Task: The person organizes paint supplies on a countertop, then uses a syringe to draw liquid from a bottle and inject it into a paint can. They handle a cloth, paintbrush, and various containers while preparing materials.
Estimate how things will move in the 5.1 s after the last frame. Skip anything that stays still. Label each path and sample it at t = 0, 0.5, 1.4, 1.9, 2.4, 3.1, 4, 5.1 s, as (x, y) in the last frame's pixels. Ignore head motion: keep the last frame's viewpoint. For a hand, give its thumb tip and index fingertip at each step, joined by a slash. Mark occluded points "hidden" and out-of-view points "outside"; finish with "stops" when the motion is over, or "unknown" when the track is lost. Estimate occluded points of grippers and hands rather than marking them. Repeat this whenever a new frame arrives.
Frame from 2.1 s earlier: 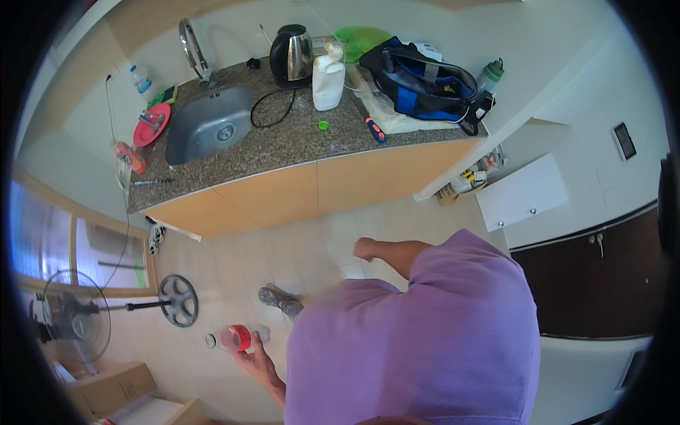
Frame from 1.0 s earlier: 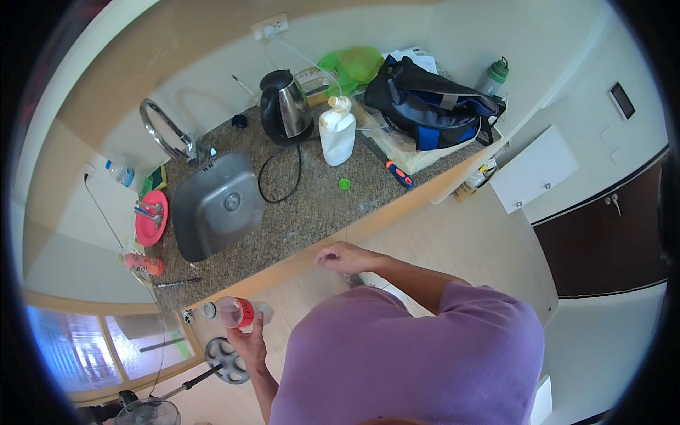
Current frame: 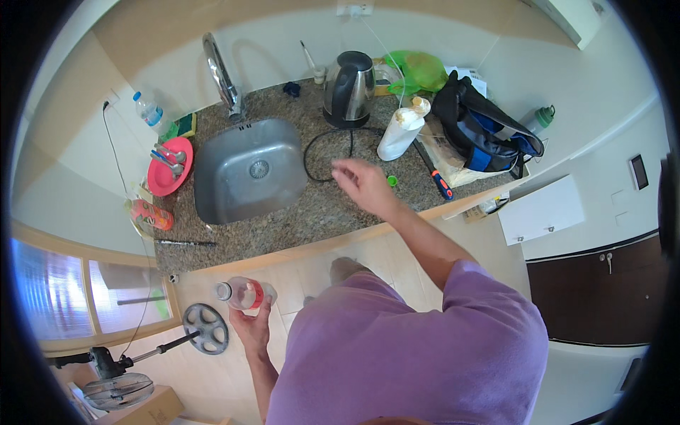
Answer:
clear plastic bottle with red label: (244, 293) (245, 307) (239, 292) (241, 298) (242, 315) (238, 287) (240, 273) (246, 284)
thin white-handled paintbrush: (308, 55) (312, 54) (318, 52) (271, 86) (254, 157) (252, 172) (256, 152) (274, 196)
left hand: (269, 298)/(245, 284) (265, 302)/(241, 298) (260, 285)/(235, 283) (262, 292)/(239, 289) (262, 307)/(239, 306) (256, 291)/(224, 286) (250, 286)/(221, 273) (264, 288)/(235, 283)
right hand: (337, 178)/(337, 167) (315, 59)/(309, 57) (322, 50)/(317, 48) (274, 74)/(269, 72) (269, 138)/(268, 139) (268, 148)/(268, 146) (275, 142)/(279, 145) (286, 195)/(294, 204)

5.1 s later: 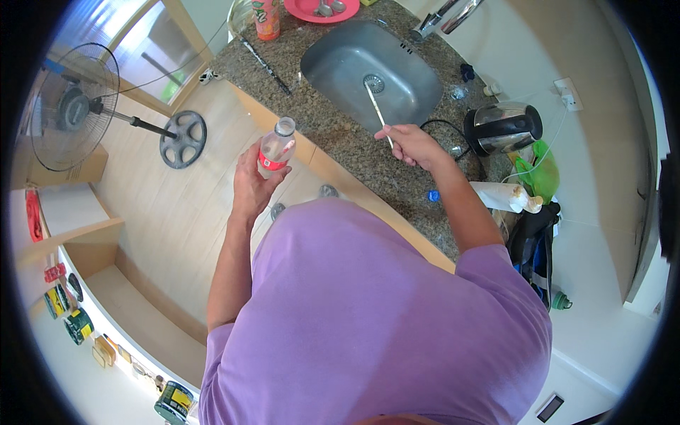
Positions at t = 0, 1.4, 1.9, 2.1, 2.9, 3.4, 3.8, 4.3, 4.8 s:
clear plastic bottle with red label: (275, 150) (225, 346) (207, 373) (195, 383) (187, 410) (185, 411) (178, 410) (155, 398) (125, 386)
thin white-handled paintbrush: (380, 117) (152, 301) (132, 356) (132, 368) (143, 372) (142, 375) (142, 365) (111, 389) (93, 393)
left hand: (285, 170)/(266, 139) (227, 337)/(221, 348) (201, 363)/(205, 374) (187, 373)/(193, 383) (181, 405)/(184, 409) (179, 405)/(183, 408) (172, 403)/(177, 408) (151, 393)/(155, 399) (131, 384)/(126, 391)
right hand: (385, 126)/(378, 138) (152, 290)/(157, 287) (127, 346)/(129, 344) (127, 359)/(128, 358) (139, 369)/(139, 366) (136, 373)/(137, 369) (137, 365)/(136, 359) (110, 388)/(115, 389) (98, 395)/(98, 395)

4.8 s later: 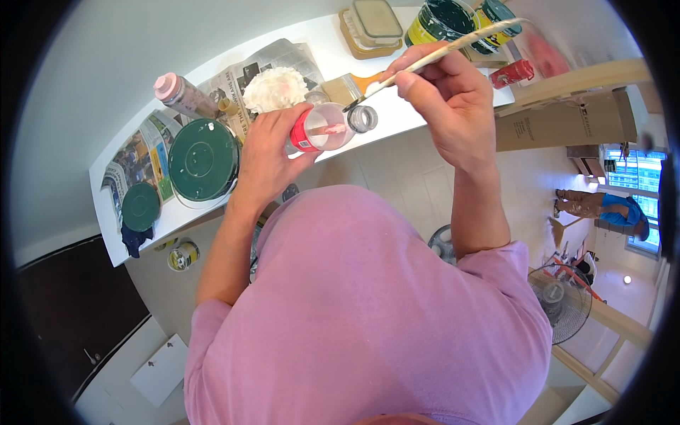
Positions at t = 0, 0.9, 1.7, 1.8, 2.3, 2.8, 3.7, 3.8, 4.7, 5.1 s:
clear plastic bottle with red label: (321, 127) (326, 129) (324, 136) (324, 136) (325, 138) (328, 135) (321, 147) (320, 146) (329, 143) (331, 142)
thin white-handled paintbrush: (430, 58) (403, 117) (395, 124) (392, 126) (389, 128) (396, 123) (392, 143) (389, 149) (395, 140) (396, 139)
left hand: (315, 150)/(308, 107) (315, 151)/(312, 108) (305, 155)/(308, 113) (304, 156)/(308, 113) (304, 160)/(312, 117) (305, 158)/(314, 115) (299, 165)/(313, 124) (300, 165)/(314, 124) (309, 163)/(321, 122) (310, 160)/(322, 120)
right hand: (407, 75)/(401, 61) (392, 122)/(389, 106) (387, 130)/(386, 124) (386, 132)/(385, 126) (379, 132)/(382, 126) (398, 119)/(391, 121) (393, 142)/(385, 146) (389, 147)/(383, 148) (395, 143)/(395, 138) (396, 142)/(394, 138)

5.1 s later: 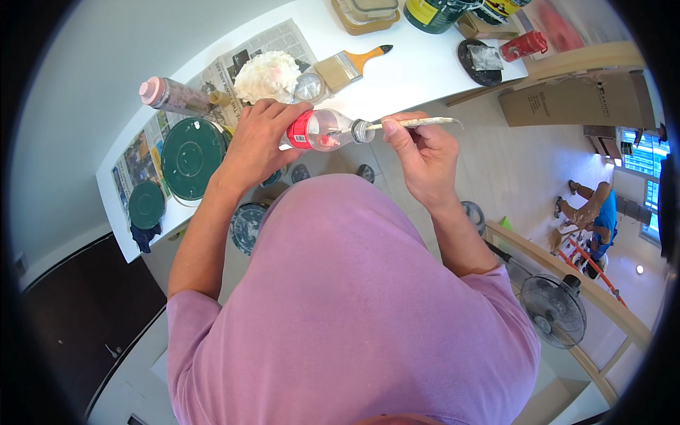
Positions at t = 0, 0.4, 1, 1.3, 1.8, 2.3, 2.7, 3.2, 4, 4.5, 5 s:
thin white-handled paintbrush: (387, 125) (388, 125) (387, 131) (402, 123) (385, 133) (391, 116) (380, 123) (389, 113) (395, 119) (397, 117) (396, 123)
right hand: (386, 129)/(385, 124) (389, 126)/(387, 124) (384, 129)/(382, 128) (401, 118)/(395, 126) (379, 139)/(380, 137) (387, 121)/(387, 116) (374, 129)/(375, 125) (382, 116)/(382, 114) (391, 120)/(389, 117) (395, 116)/(391, 115) (393, 124)/(388, 119)

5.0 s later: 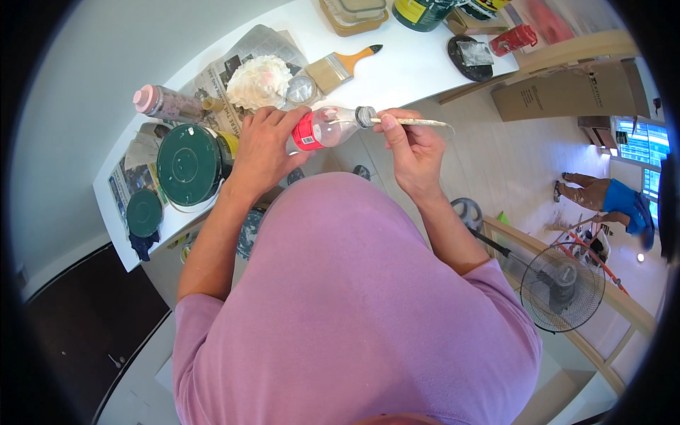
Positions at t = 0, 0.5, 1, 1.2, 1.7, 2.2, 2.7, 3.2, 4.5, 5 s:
clear plastic bottle with red label: (324, 127) (324, 132) (324, 136) (325, 137) (328, 138) (326, 141) (279, 134) (179, 147) (155, 170) (145, 168)
thin white-handled paintbrush: (387, 121) (388, 129) (385, 135) (388, 133) (389, 133) (405, 123) (466, 90) (305, 102) (261, 82) (261, 82)
left hand: (306, 154)/(307, 110) (305, 157)/(307, 112) (304, 158)/(309, 115) (306, 158)/(311, 116) (313, 162)/(317, 118) (314, 164)/(314, 121) (300, 163)/(283, 128) (239, 164)/(212, 139) (177, 166)/(159, 165) (218, 213)/(214, 211)
right hand: (384, 122)/(379, 117) (383, 130)/(379, 125) (378, 136)/(376, 130) (381, 135)/(380, 130) (381, 138)/(384, 133) (410, 121)/(409, 118) (475, 81)/(460, 86) (302, 91)/(312, 96) (375, 109)/(381, 109) (483, 62)/(498, 64)

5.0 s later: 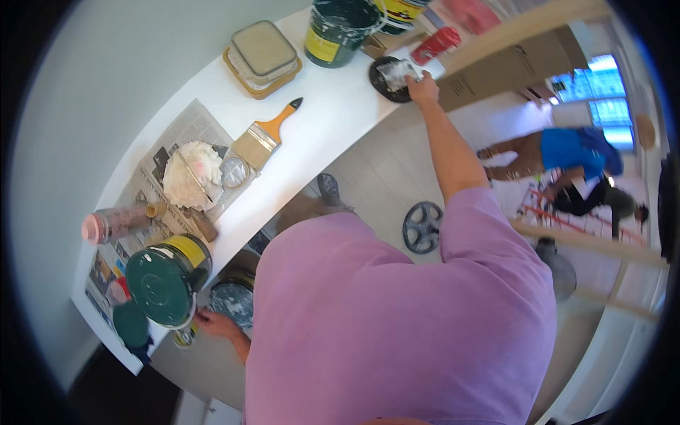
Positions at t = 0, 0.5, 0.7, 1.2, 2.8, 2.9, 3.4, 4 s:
paint-stained wide metal scraper: (401, 73) (315, 124) (248, 148) stops
paint-speckled black zip pouch: (392, 82) (392, 82) (392, 82) (369, 89) (322, 133) stops
gray utility knife: hidden hidden hidden hidden (331, 137) (331, 137) (346, 142) (304, 191)
left hand: (198, 308)/(194, 306) (258, 238)/(250, 232) (255, 224)/(246, 216) (278, 188)/(272, 177) (314, 136)/(309, 133) (314, 137)/(308, 134) (315, 134)/(308, 131) (295, 184)/(289, 175)
right hand: (405, 77)/(420, 73) (323, 113)/(318, 113) (275, 127)/(275, 115) (377, 92)/(384, 95) (343, 113)/(343, 114) (342, 114)/(342, 114) (355, 150)/(353, 149) (316, 189)/(304, 197)

